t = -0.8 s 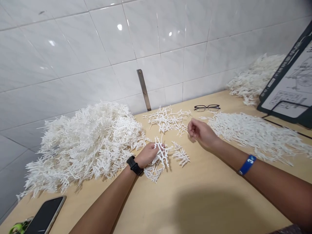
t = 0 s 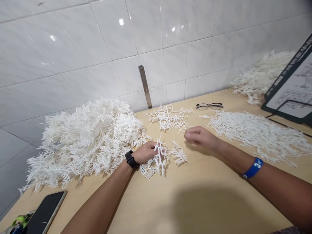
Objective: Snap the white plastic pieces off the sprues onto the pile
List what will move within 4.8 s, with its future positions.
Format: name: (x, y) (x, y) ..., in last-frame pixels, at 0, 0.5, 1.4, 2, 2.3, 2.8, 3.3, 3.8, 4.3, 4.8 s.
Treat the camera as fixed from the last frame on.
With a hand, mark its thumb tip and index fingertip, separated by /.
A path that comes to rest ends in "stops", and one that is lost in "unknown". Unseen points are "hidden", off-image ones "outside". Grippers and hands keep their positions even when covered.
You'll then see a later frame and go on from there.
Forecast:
white branching plastic sprue: (160, 157) (165, 154) (167, 156) (160, 147) (163, 149) (166, 151) (164, 145) (168, 149) (170, 153) (175, 155)
left hand: (168, 154)/(164, 158) (170, 147)/(166, 153) (166, 149)/(162, 152) (162, 142)/(161, 145) (166, 146)/(164, 145) (166, 143)/(163, 146) (166, 141)/(163, 145) (169, 145)/(167, 148) (170, 147)/(169, 150) (175, 151)/(175, 154)
right hand: (185, 134)/(196, 141) (183, 128)/(187, 138) (171, 157)/(184, 161) (208, 113)/(199, 116) (177, 138)/(179, 143) (173, 159)/(182, 165) (191, 120)/(184, 124) (172, 150)/(176, 153) (170, 154)/(180, 156) (176, 159)/(183, 160)

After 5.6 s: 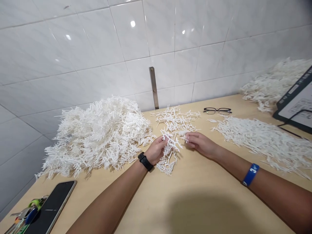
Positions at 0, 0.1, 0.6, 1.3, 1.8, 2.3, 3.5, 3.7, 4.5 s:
white branching plastic sprue: (171, 144) (170, 146) (175, 148) (177, 151) (169, 145) (177, 148) (181, 146) (183, 147) (182, 150)
left hand: (171, 140)/(169, 142) (172, 140)/(170, 143) (177, 143)/(175, 145) (177, 142)/(175, 147) (171, 138)/(170, 142) (176, 143)/(175, 142) (177, 144)/(177, 147) (179, 146)/(178, 148) (184, 152)/(178, 156)
right hand: (187, 136)/(192, 142) (202, 122)/(200, 128) (176, 152)/(179, 154) (179, 158)/(183, 160) (198, 123)/(191, 129) (174, 161)/(182, 160) (177, 150)/(181, 151) (177, 150)/(184, 155) (182, 157)/(189, 159)

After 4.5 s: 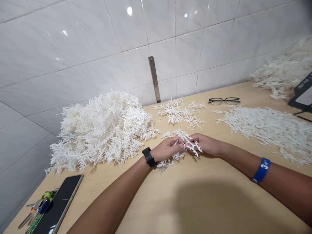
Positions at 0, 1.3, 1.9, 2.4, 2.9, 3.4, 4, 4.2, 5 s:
white branching plastic sprue: (185, 144) (175, 144) (177, 153) (178, 147) (178, 148) (178, 147) (180, 149) stops
left hand: (187, 145)/(181, 149) (179, 136)/(175, 139) (185, 147)/(180, 150) (179, 140)/(176, 143) (182, 140)/(178, 143) (183, 139)/(178, 140) (186, 143)/(182, 145) (184, 142)/(181, 145) (182, 141)/(179, 144)
right hand: (185, 150)/(193, 152) (194, 124)/(190, 128) (183, 149)/(194, 155) (229, 101)/(214, 107) (183, 141)/(188, 146) (181, 148)/(186, 147) (182, 148)/(193, 152) (182, 147)/(193, 153) (185, 144)/(183, 150)

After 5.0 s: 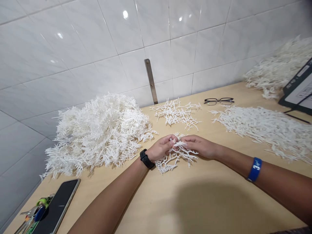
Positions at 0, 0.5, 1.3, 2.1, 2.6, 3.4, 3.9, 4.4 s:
white branching plastic sprue: (178, 151) (179, 149) (177, 146) (178, 141) (179, 145) stops
left hand: (178, 141)/(176, 145) (182, 142)/(179, 144) (183, 144)/(181, 141) (180, 139)/(180, 145) (182, 141)/(176, 147) (180, 142)/(175, 147) (184, 146)/(176, 146) (182, 146)/(174, 146)
right hand: (181, 144)/(180, 151) (182, 137)/(191, 144) (181, 144)/(185, 147) (181, 136)/(187, 143) unknown

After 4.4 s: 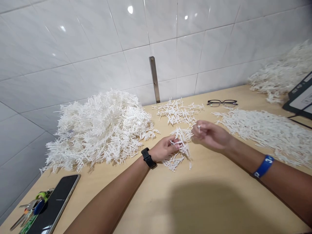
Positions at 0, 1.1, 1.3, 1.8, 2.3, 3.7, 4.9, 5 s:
white branching plastic sprue: (181, 146) (183, 150) (182, 145) (181, 144) (178, 146) (178, 148) (172, 139) (173, 139)
left hand: (184, 146)/(176, 146) (185, 145)/(180, 149) (182, 142)/(176, 145) (183, 142)/(178, 145) (184, 143)/(179, 146) (178, 140)/(172, 145) (169, 128)/(175, 126) (175, 135)/(177, 129)
right hand: (198, 127)/(206, 133) (186, 144)/(194, 150) (201, 121)/(205, 128) (194, 134)/(189, 132) (183, 152)/(183, 149) (202, 118)/(194, 124) (185, 136)/(184, 137) (187, 132)/(186, 135)

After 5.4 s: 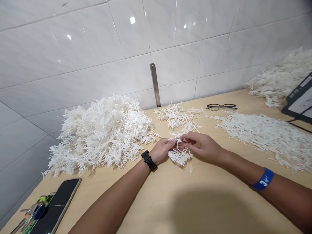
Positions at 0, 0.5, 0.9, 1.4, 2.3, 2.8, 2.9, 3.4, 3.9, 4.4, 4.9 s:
white branching plastic sprue: (179, 148) (183, 149) (181, 152) (179, 165) (175, 168) (176, 165) (182, 158) (181, 154) (183, 153) (186, 141) (190, 134)
left hand: (178, 140)/(183, 143) (186, 148)/(183, 149) (188, 151)/(185, 140) (182, 143)/(176, 150) (184, 156)/(187, 163) unknown
right hand: (186, 143)/(182, 142) (184, 143)/(184, 145) (182, 146)/(184, 150) (182, 151)/(187, 156) (197, 163)/(199, 167) (192, 153)/(195, 159) (186, 147)/(190, 153) (180, 149)/(186, 153) (185, 141)/(187, 147) (188, 131)/(190, 136) (209, 118)/(212, 125)

